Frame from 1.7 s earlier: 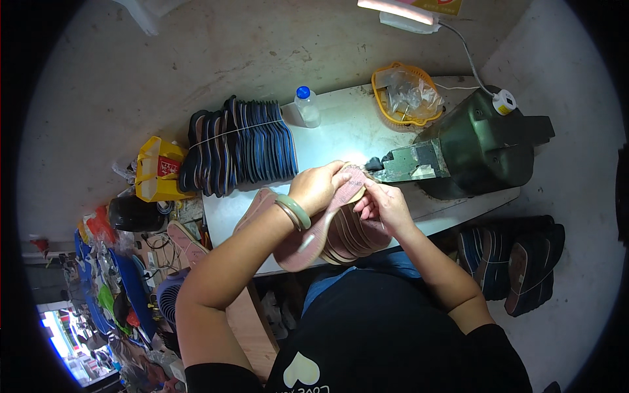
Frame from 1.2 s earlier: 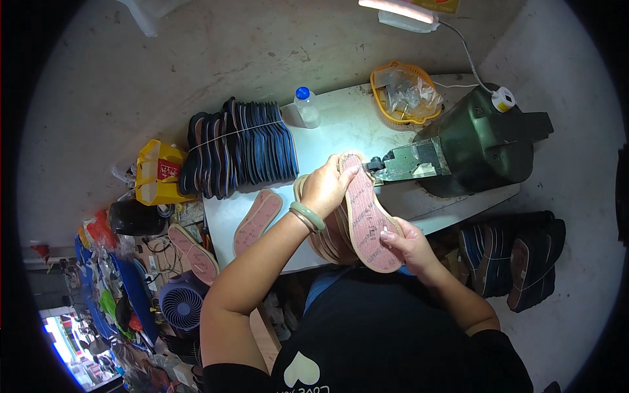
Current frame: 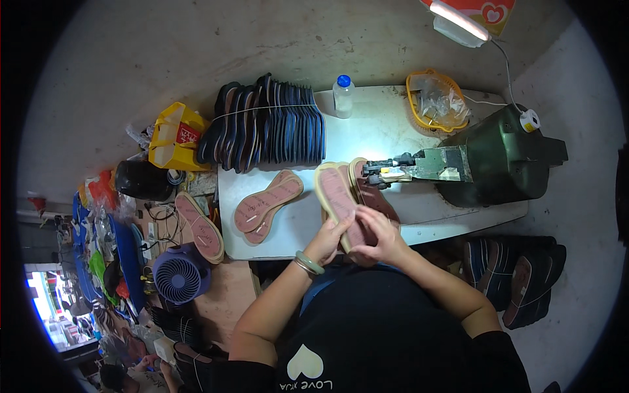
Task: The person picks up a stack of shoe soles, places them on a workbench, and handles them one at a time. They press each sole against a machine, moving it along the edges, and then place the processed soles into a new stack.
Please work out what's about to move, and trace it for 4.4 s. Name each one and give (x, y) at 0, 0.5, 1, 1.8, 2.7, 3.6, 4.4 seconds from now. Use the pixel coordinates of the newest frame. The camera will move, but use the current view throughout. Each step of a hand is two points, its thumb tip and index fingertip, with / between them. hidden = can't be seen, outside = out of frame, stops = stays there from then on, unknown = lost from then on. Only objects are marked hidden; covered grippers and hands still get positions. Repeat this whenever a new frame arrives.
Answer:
pink shoe sole with tan edging: (343, 209) (357, 204) (368, 186) (330, 178) (362, 211) (334, 159) (319, 199)
left hand: (350, 215)/(353, 208) (362, 205)/(369, 200) (364, 173)/(363, 168) (359, 179)/(358, 169) (362, 173)/(341, 168) (362, 180)/(361, 167) (348, 191)/(343, 182)
right hand: (355, 249)/(359, 214) (367, 222)/(371, 197) (398, 213)/(397, 203) (376, 195)/(366, 216) (363, 256)/(342, 251) (366, 195)/(350, 206) (363, 207)/(358, 221)

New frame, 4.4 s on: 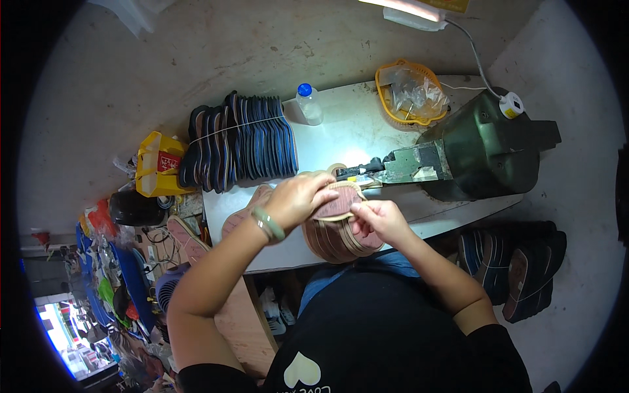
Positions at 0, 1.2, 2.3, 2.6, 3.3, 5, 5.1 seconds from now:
pink shoe sole with tan edging: (310, 204) (314, 243) (308, 273) (316, 271) (323, 270) (330, 283) (330, 283)
left hand: (337, 193)/(331, 184) (324, 231)/(325, 216) (325, 250)/(331, 233) (325, 256)/(336, 239) (331, 259)/(339, 250) (337, 263)/(341, 269) (337, 261)/(342, 268)
right hand: (354, 206)/(352, 221) (342, 243)/(344, 234) (348, 221)/(346, 232) (346, 233)/(342, 247) (360, 263)/(360, 256) (354, 273)/(355, 263) (355, 272)/(356, 264)

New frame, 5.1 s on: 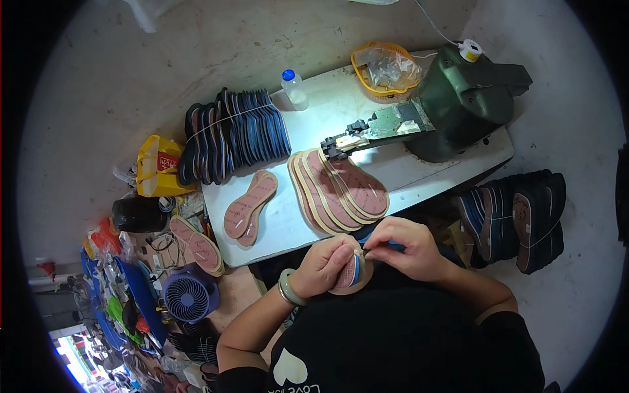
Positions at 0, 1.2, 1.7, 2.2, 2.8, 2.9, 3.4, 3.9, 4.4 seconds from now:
pink shoe sole with tan edging: (347, 271) (346, 268) (312, 255) (310, 267) (353, 261) (352, 259) (356, 248) stops
left hand: (351, 247)/(357, 255) (351, 239)/(361, 250) (364, 251)/(358, 248) (362, 248)/(357, 246) (350, 235)/(353, 239) (347, 233)/(348, 230) (349, 248)/(356, 232) (352, 247)/(356, 236) (351, 247)/(356, 237)
right hand: (371, 256)/(371, 247) (376, 250)/(381, 245) (365, 251)/(363, 251) (367, 247)/(366, 245) (370, 251)/(361, 247) (370, 251)/(362, 249) (369, 239)/(363, 237) stops

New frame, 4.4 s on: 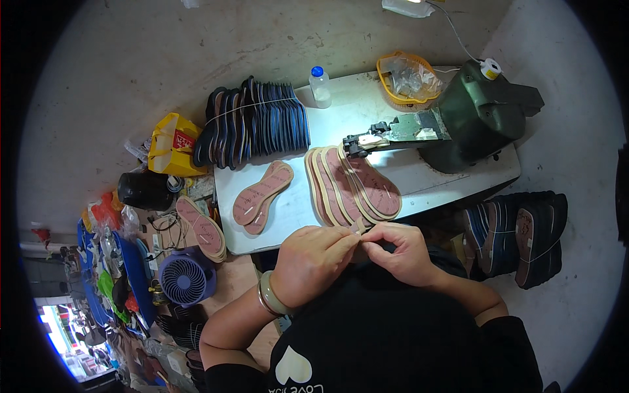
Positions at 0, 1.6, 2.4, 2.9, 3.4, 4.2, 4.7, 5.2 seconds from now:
pink shoe sole with tan edging: (352, 248) (347, 236) (346, 226) (341, 210) (330, 194) (325, 143) (325, 138) (330, 175)
left hand: (350, 248)/(356, 238) (319, 240)/(322, 234) (363, 228)/(367, 217) (305, 225)/(304, 211) (332, 228)/(319, 205) (364, 173)/(356, 166) (362, 168)/(354, 162) (357, 169)/(352, 164)
right hand: (366, 246)/(362, 241) (376, 227)/(371, 225) (384, 208)/(382, 206) (401, 198)/(394, 195) (388, 208)/(379, 198) (369, 188)/(360, 201) (371, 181)/(360, 194) (368, 180)/(359, 196)

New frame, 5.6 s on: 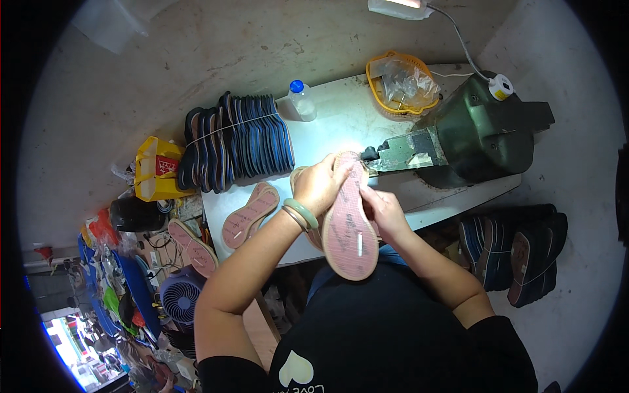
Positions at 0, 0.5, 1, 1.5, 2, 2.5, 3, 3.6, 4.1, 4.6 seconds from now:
pink shoe sole with tan edging: (348, 216) (358, 190) (299, 206) (246, 220) stops
pink shoe sole with tan edging: hidden hidden (366, 197) (354, 196) (340, 200) (341, 188) (347, 177) (314, 179) (320, 201) (349, 208)
left hand: (350, 166)/(341, 159) (345, 142)/(332, 144) (317, 165)/(319, 163) (352, 209)/(355, 205) (349, 207)/(353, 198) (343, 182)/(334, 172) (338, 158)/(344, 158) (342, 179)/(341, 168) (339, 173)/(332, 163) (344, 170)/(325, 170)
right hand: (364, 186)/(352, 200) (380, 210)/(370, 202) (364, 224)/(363, 210) (367, 227)/(368, 198) (351, 223)/(345, 204) (355, 203)/(354, 178) (368, 222)/(357, 220) (359, 187)/(353, 202) (360, 177)/(357, 196) (354, 239)/(341, 242)

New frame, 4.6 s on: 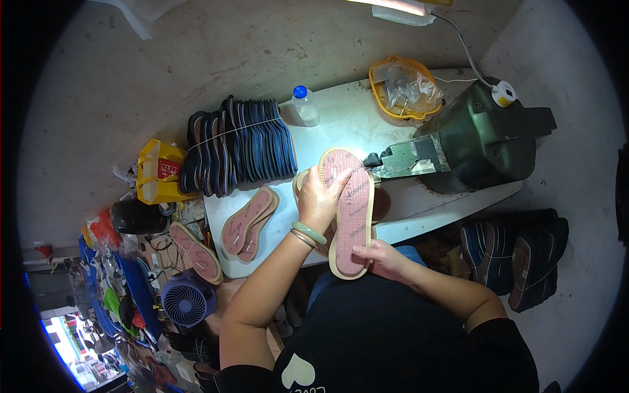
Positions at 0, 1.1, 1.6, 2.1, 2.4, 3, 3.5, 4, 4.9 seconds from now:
pink shoe sole with tan edging: (352, 211) (320, 162) (318, 197) (355, 219) (364, 201) (334, 197) (325, 245) (329, 256) (279, 204)
left hand: (347, 174)/(328, 173) (353, 174)/(350, 162) (348, 171)/(345, 162) (354, 172)/(342, 162) (352, 155)/(338, 151) (331, 153)/(341, 150) (326, 198)/(348, 205) (334, 211)/(349, 217) (295, 195)/(294, 186)
right hand: (356, 243)/(343, 246) (357, 189)/(346, 199) (365, 177)/(360, 195) (362, 237)/(354, 224) (380, 218)/(373, 209) (339, 239)/(344, 212) (327, 206)/(322, 177) (331, 203)/(328, 197) (369, 210)/(372, 197)

